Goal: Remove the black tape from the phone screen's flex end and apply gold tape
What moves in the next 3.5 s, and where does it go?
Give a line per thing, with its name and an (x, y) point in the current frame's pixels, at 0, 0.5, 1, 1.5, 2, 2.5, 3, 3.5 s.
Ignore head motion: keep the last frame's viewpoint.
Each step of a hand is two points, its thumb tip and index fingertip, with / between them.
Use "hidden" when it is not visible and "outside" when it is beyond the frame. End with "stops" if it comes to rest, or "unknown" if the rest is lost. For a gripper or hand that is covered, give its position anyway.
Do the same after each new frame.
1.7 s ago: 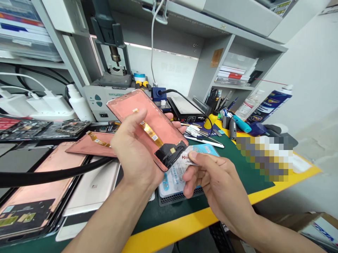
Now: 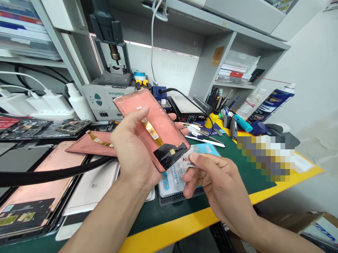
right hand: (188, 154)/(188, 177) (188, 154)/(188, 175) (189, 155)/(187, 175) (190, 153)/(188, 171) (190, 152)/(189, 174) (189, 153)/(187, 175) (187, 154)/(186, 175) (195, 147)/(187, 170)

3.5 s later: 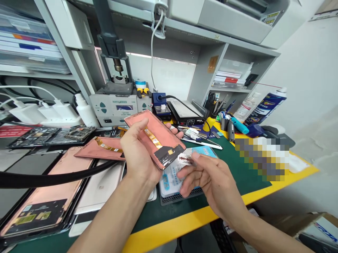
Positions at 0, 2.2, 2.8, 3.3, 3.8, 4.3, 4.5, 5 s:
yellow squeeze bottle with black needle cap: (209, 124) (219, 149) (211, 144) (210, 144) (209, 144) (220, 140) (231, 123) (213, 124)
left hand: (152, 119)/(163, 121) (152, 123)/(157, 125) stops
right hand: (191, 150)/(185, 171) (221, 152)/(213, 142) (218, 150)/(216, 146) (219, 146)/(216, 145) (221, 142)/(216, 144) (218, 145)/(210, 132) (227, 127)/(237, 130) (211, 121)/(215, 120)

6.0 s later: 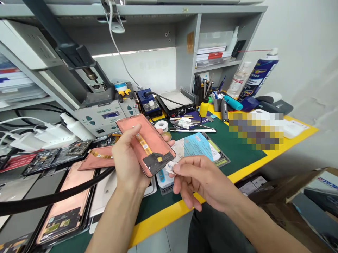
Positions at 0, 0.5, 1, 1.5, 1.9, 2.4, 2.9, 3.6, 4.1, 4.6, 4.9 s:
phone screen with copper back and black-taped flex: (146, 145) (155, 148) (157, 146) (155, 146) (157, 146) (157, 146) (158, 146) stops
razor blade: (172, 168) (176, 172) (177, 173) (174, 172) (176, 177) (175, 178) stops
left hand: (142, 126)/(152, 125) (154, 131)/(164, 128) (146, 124)/(166, 127) (140, 127)/(164, 127) (141, 124)/(166, 127) (139, 125)/(165, 127) (140, 124)/(167, 127) (142, 124)/(168, 129) (142, 124)/(169, 129) (142, 124)/(169, 127) (143, 123)/(171, 128)
right hand: (172, 165)/(176, 183) (177, 171)/(179, 187) (177, 170)/(179, 188) (176, 168)/(175, 187) (174, 170)/(171, 191) (175, 170)/(167, 186) (176, 171)/(168, 187) (177, 172)/(171, 191) stops

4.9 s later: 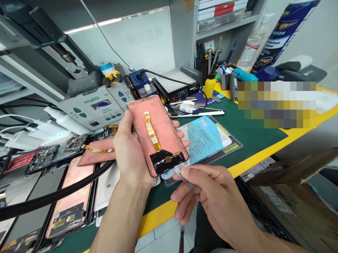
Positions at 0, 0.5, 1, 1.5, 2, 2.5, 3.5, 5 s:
right hand: (180, 165)/(175, 186) (180, 166)/(176, 188) (181, 166)/(179, 188) (181, 166)/(177, 189) (182, 165)/(178, 186) (182, 166)/(178, 189) stops

